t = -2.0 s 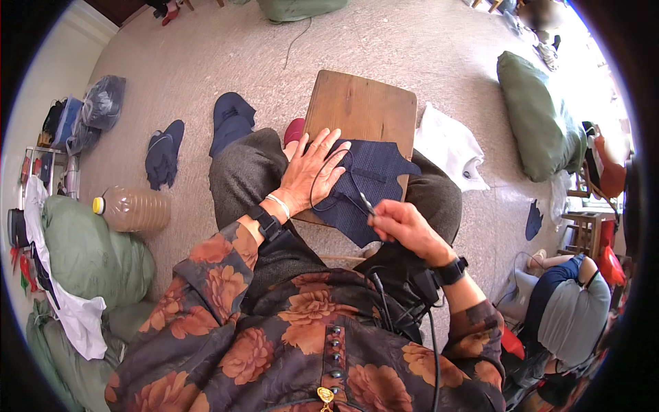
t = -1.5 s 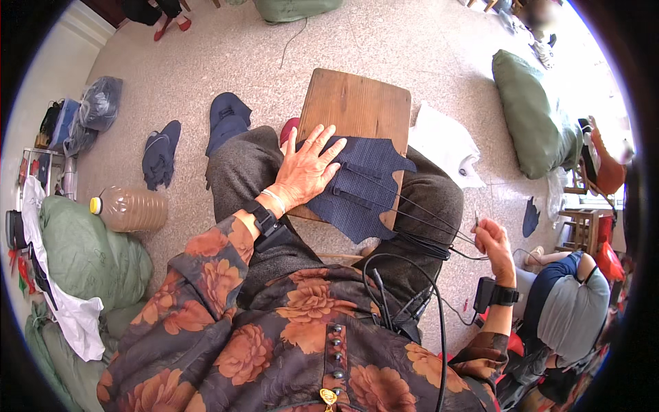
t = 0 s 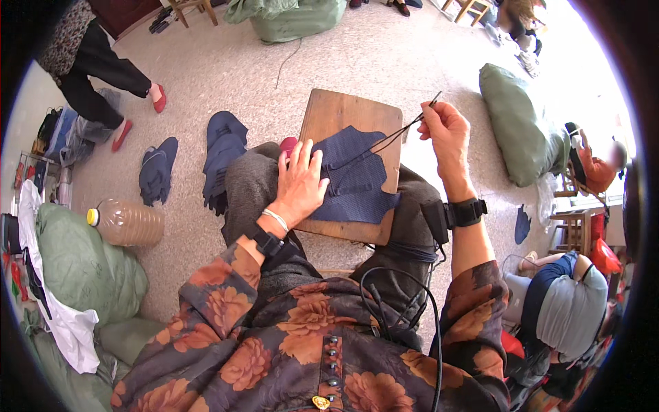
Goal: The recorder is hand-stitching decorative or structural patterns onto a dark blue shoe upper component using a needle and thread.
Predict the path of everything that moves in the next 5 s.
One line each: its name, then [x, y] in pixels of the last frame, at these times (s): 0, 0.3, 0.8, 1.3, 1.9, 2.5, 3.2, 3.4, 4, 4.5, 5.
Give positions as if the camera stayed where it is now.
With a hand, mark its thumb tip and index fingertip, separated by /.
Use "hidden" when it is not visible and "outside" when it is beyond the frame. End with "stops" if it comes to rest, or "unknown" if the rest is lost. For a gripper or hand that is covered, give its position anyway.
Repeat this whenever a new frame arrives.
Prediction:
dark blue knit shoe upper: [348, 179] [349, 182] [340, 192] [340, 191] [343, 175] [346, 175] [351, 177] [351, 178] [352, 176] [348, 179] [345, 186]
black lace cord: [379, 145] [379, 131] [360, 146] [361, 146] [370, 144] [379, 142] [378, 145] [379, 146] [378, 146] [373, 154] [368, 162]
left hand: [322, 176]/[318, 148] [353, 174]/[355, 162] [344, 167]/[338, 171] [331, 193]/[335, 178] [341, 207]/[335, 169] [357, 193]/[343, 160] [367, 187]/[350, 155] [362, 189]/[347, 158] [366, 191]/[351, 158] [358, 196]/[347, 164] [325, 187]/[331, 177]
right hand: [425, 105]/[420, 108] [420, 99]/[412, 99] [352, 186]/[354, 180] [349, 183]/[354, 181] [357, 181]/[359, 179] [364, 178]/[371, 180] [368, 171]/[376, 172] [369, 171]/[377, 172] [368, 173]/[376, 174] [364, 178]/[373, 181] [358, 187]/[364, 186]

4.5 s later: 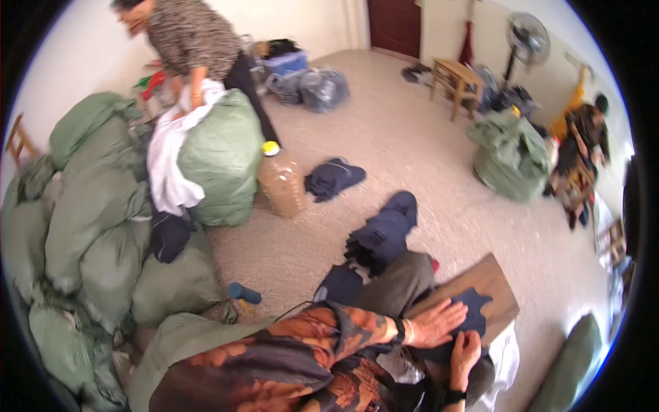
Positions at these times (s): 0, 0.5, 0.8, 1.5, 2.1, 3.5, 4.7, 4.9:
black lace cord: [482, 322] [476, 325] [479, 323] [484, 317] [478, 313] [489, 310] [460, 333] [460, 333]
left hand: [449, 339]/[464, 314] [442, 316]/[451, 314] [449, 317]/[451, 314] [461, 313]/[458, 312] [450, 317]/[449, 313] [502, 302]/[505, 299] [455, 325]/[459, 322] [456, 328]/[457, 325]
right hand: [463, 332]/[465, 339] [458, 334]/[461, 337] [457, 334]/[460, 335] [460, 332]/[463, 328] [473, 322]/[478, 325] [503, 302]/[493, 303] [469, 345]/[469, 342] [467, 341]/[468, 341]

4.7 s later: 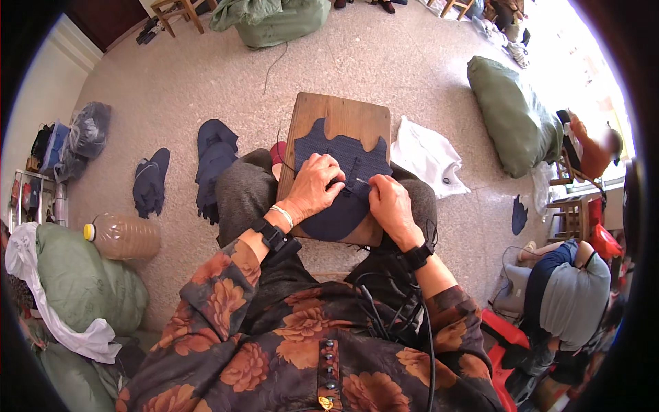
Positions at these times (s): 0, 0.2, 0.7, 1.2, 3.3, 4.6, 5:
black lace cord: [352, 185] [352, 185] [352, 187] [351, 182] [324, 172] [323, 179] [333, 183]
left hand: [340, 184]/[339, 178] [343, 185]/[340, 183] [345, 186]/[347, 178] [346, 184]/[348, 176] [286, 148]/[285, 147] [276, 134]/[273, 132] [298, 164]/[297, 164]
right hand: [374, 186]/[372, 183] [368, 185]/[370, 183] [365, 188]/[368, 188] [357, 183]/[362, 182] [368, 183]/[365, 180] [365, 171]/[357, 172] [363, 170]/[354, 172]

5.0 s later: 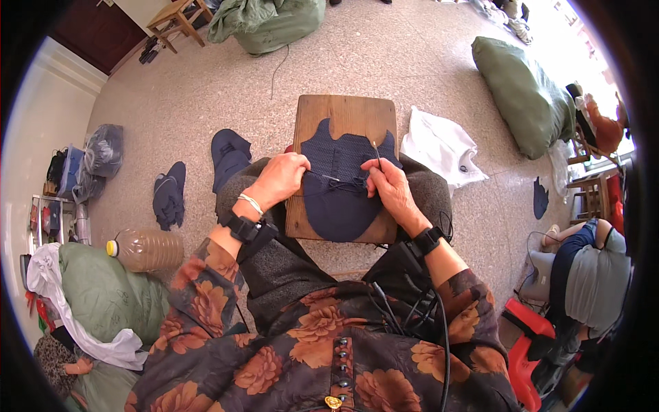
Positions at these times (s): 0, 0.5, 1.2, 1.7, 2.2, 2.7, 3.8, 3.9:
dark blue knit shoe upper: [344, 183] [347, 183] [343, 184] [345, 187] [358, 177] [362, 174] [342, 182] [348, 180]
black lace cord: [344, 183] [347, 178] [339, 176] [341, 173] [354, 169] [354, 165] [337, 175] [345, 173]
left hand: [307, 167]/[307, 167] [329, 170]/[327, 166] [319, 175]/[320, 173] [330, 174]/[331, 173] [338, 171]/[336, 171] [341, 167]/[340, 167] [331, 173]/[329, 171] [330, 172]/[328, 171]
right hand: [372, 168]/[364, 170] [371, 169]/[363, 172] [357, 176]/[353, 169] [354, 174]/[346, 164] [368, 167]/[359, 160] [366, 169]/[360, 162] [360, 165]/[357, 165] [360, 164]/[356, 165]

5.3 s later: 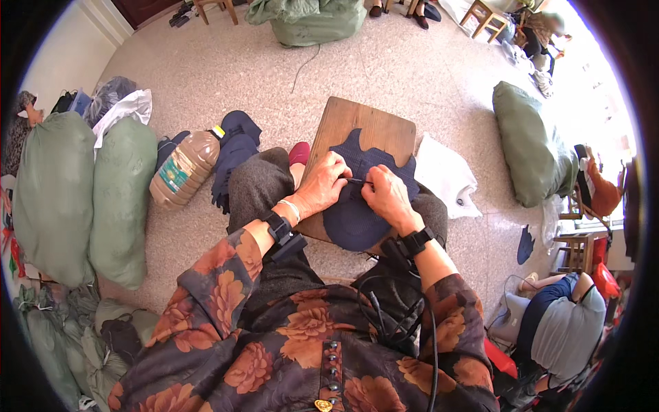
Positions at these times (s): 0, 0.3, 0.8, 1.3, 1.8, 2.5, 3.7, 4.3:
black lace cord: [356, 181] [366, 190] [373, 189] [382, 194] [382, 194] [385, 188] [389, 193] [382, 187]
left hand: [346, 181]/[347, 176] [343, 177]/[344, 176] [343, 189]/[345, 179] [346, 196]/[346, 181] [351, 184]/[349, 178] [204, 212]/[203, 210] [217, 188]/[214, 183] [233, 347]/[243, 343]
right hand: [366, 185]/[369, 182] [390, 192]/[394, 188] [395, 190]/[394, 190] [429, 191]/[425, 192] [431, 188]/[424, 189] [393, 175]/[395, 179] [391, 171]/[390, 175] [387, 168]/[388, 173]

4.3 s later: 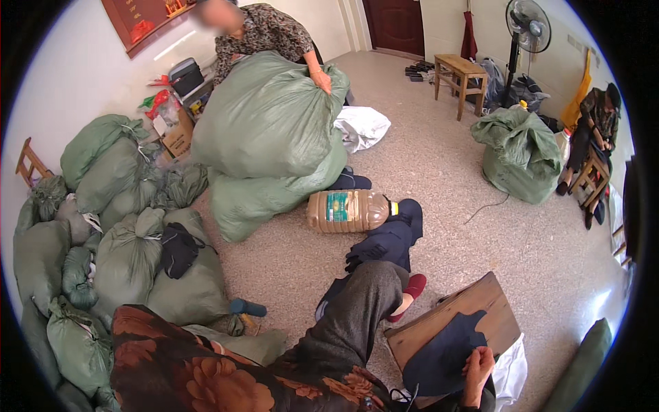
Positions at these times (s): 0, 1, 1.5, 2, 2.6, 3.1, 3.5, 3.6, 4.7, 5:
left hand: [252, 350]/[260, 354] [252, 318]/[253, 331] [208, 280]/[198, 285] [312, 236]/[328, 221] [369, 237]/[374, 233] [366, 247]/[373, 242] [356, 261]/[360, 257] [344, 275]/[347, 270] [455, 337]/[460, 332] [441, 354]/[455, 347]
right hand: [476, 350]/[474, 353] [469, 357]/[467, 357] [464, 362]/[463, 363] [470, 357]/[468, 359] [476, 363]/[475, 365] [474, 363]/[474, 364] [477, 359]/[475, 360] [478, 357]/[477, 359] [474, 371]/[471, 367] [482, 386]/[482, 378]

